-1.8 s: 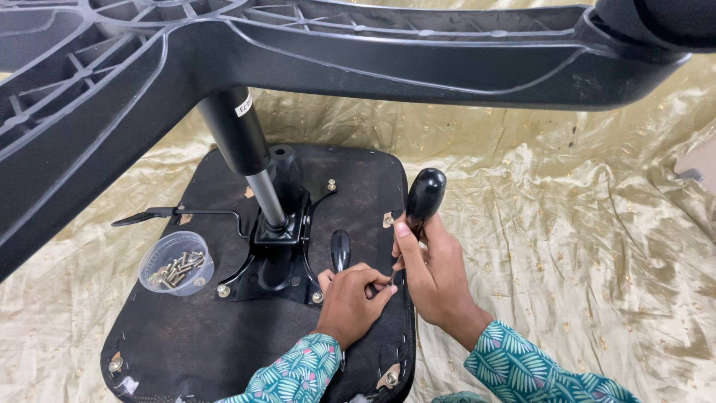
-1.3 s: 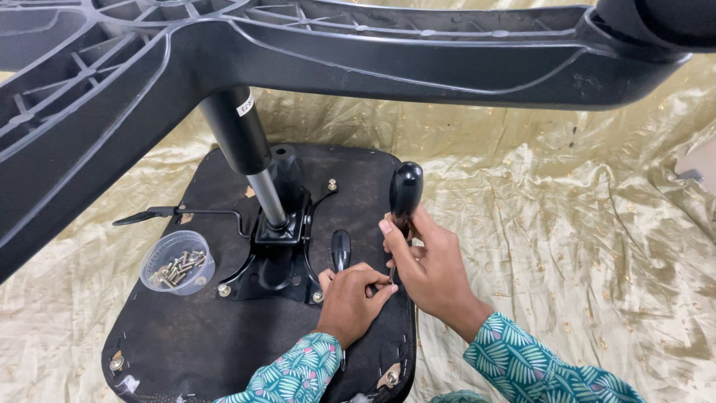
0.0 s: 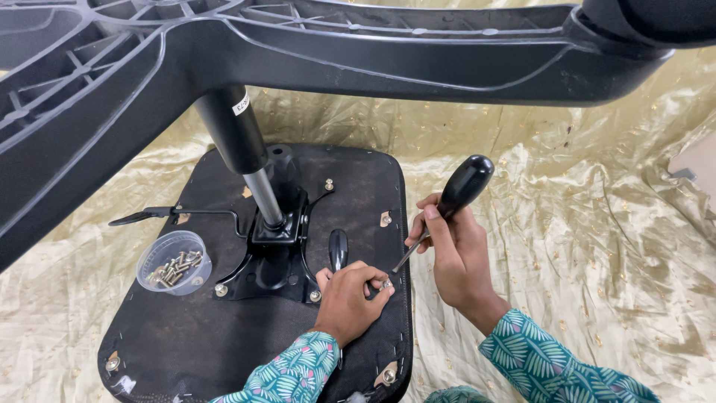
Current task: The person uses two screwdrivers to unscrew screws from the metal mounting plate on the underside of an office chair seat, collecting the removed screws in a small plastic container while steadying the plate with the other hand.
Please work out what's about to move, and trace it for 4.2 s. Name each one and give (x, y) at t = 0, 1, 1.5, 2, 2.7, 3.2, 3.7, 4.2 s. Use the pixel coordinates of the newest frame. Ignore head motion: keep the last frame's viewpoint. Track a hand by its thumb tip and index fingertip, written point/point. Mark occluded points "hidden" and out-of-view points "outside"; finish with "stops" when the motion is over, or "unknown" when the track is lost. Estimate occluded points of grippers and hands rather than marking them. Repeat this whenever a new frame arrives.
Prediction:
black-handled screwdriver: (450, 205) (437, 210) (431, 217) (410, 221) (401, 189) (398, 218) (428, 193) (429, 202)
right hand: (432, 210)/(420, 207) (418, 217)/(413, 216) (411, 223)/(408, 223) (392, 238)/(396, 220) (385, 203)/(401, 203) (389, 230)/(398, 231) (410, 199)/(409, 194) (409, 213)/(408, 208)

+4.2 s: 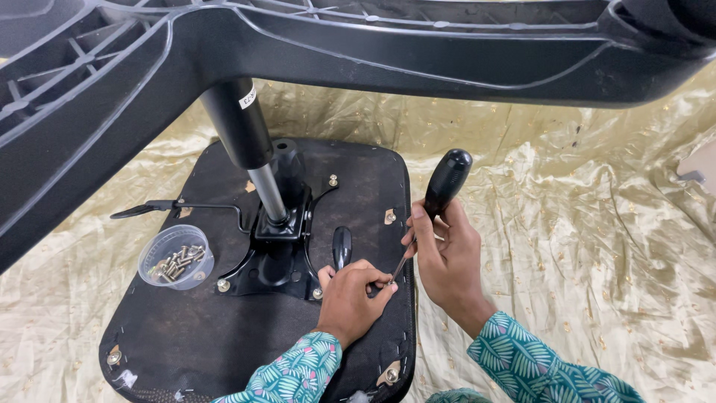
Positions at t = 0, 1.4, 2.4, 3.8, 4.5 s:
black-handled screwdriver: (436, 201) (433, 259) (449, 343) (400, 324) (397, 348)
left hand: (395, 289)/(390, 287) (370, 313)/(374, 287) (399, 390)/(401, 379) (395, 388)/(394, 383) (391, 386)/(390, 379)
right hand: (416, 212)/(415, 208) (408, 269)/(406, 265) (423, 350)/(415, 357) (394, 344)/(406, 349) (398, 393)/(418, 372)

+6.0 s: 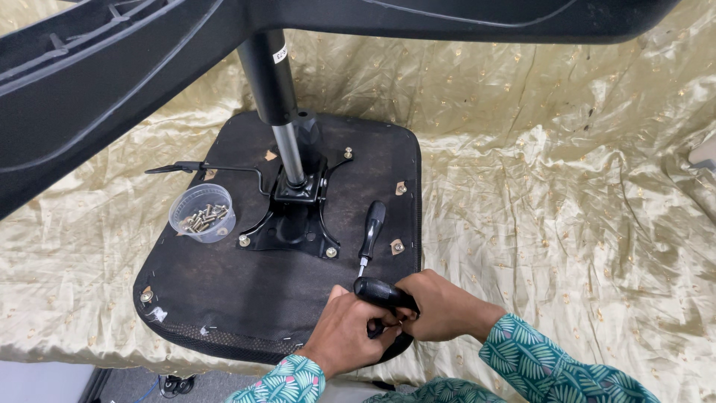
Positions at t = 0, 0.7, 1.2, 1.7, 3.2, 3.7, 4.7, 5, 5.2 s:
black-handled screwdriver: (394, 298) (399, 293) (439, 233) (445, 246) (431, 255) (436, 242) (376, 258) (372, 250) (368, 261)
black-handled screwdriver: (366, 254) (366, 254) (366, 254) (366, 254) (366, 254) (366, 254) (353, 238) (357, 229) (360, 233)
left hand: (395, 332)/(394, 330) (399, 331)/(403, 319) (398, 332)/(399, 327) (399, 335)/(395, 331) (402, 332)/(397, 324) (403, 332)/(397, 323) (362, 246)/(352, 245) (365, 237)/(360, 232) (370, 243)/(366, 236)
right hand: (406, 325)/(416, 318) (400, 317)/(418, 311) (406, 243)/(429, 261) (414, 253)/(428, 272) (415, 277)/(405, 269) (414, 262)/(414, 243) (369, 252)/(395, 231) (360, 255)/(380, 218) (362, 254)/(377, 220)

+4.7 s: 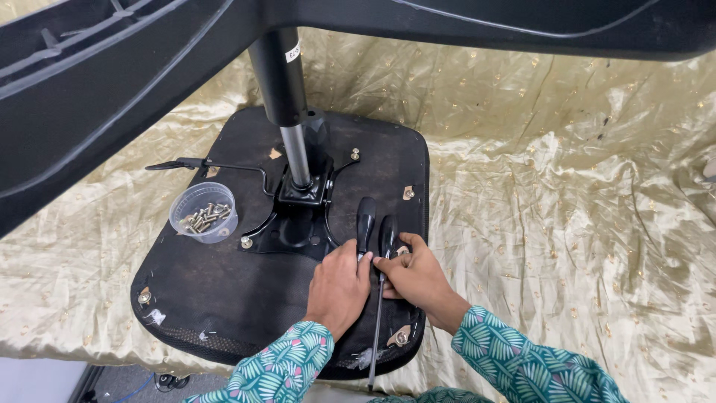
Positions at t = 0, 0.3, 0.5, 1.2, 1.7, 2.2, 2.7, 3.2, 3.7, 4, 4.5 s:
black-handled screwdriver: (362, 246) (367, 238) (371, 242) (427, 235) (446, 259) (442, 295) (435, 302) (433, 308) (422, 300) (422, 299) (428, 306)
left hand: (370, 253)/(358, 251) (374, 245)/(368, 239) (379, 251)/(374, 244) (409, 276)/(396, 250) (401, 351)/(396, 327) (398, 346)/(396, 338) (400, 346)/(395, 339) stops
right hand: (377, 260)/(402, 238) (367, 262)/(388, 225) (369, 261)/(385, 227) (419, 232)/(408, 241) (435, 264)/(424, 265) (428, 303)/(420, 303) (423, 314)/(413, 299) (405, 318)/(412, 315) (417, 317)/(403, 299) (414, 318)/(406, 299) (400, 319)/(411, 308)

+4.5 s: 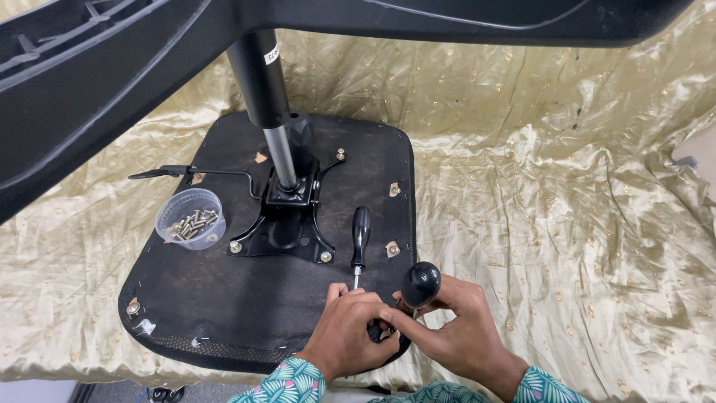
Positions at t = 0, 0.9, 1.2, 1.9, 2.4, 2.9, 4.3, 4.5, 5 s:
black-handled screwdriver: (414, 298) (403, 293) (398, 310) (392, 306) (402, 290) (416, 269) (400, 289) (392, 286) (392, 296)
left hand: (395, 337)/(386, 333) (399, 331)/(396, 322) (397, 340)/(401, 331) (392, 338)/(395, 328) (395, 334)/(384, 331) (395, 341)/(388, 332) (402, 340)/(388, 329) stops
right hand: (389, 313)/(399, 302) (400, 319)/(421, 316) (396, 329)/(402, 330) (383, 325)/(401, 322) (390, 312)/(399, 311) (389, 282)/(405, 294) (368, 310)/(390, 298) (380, 304)/(387, 299) (372, 309)/(392, 300)

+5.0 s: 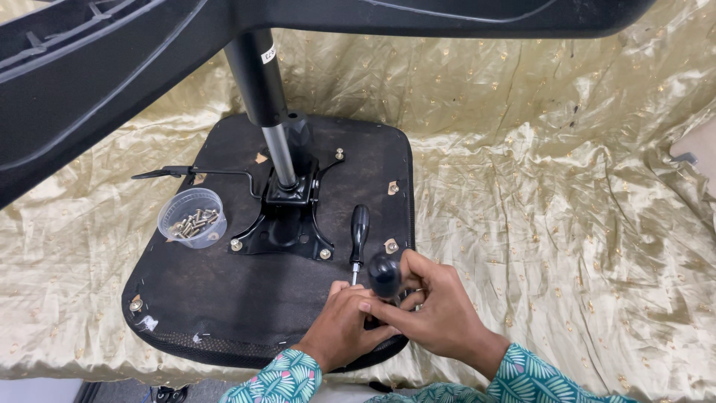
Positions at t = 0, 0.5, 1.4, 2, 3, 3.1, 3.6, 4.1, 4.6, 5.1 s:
black-handled screwdriver: (388, 289) (397, 279) (433, 267) (396, 299) (419, 265) (423, 263) (406, 276) (399, 278) (388, 273) (405, 270)
right hand: (369, 302)/(389, 294) (388, 299)/(378, 285) (415, 277)/(408, 270) (390, 321)/(409, 320) (384, 268)/(411, 285) (386, 266)/(415, 283) (367, 276)/(394, 298) (358, 284)/(388, 298) (387, 299)/(372, 281) (380, 289)/(383, 261)

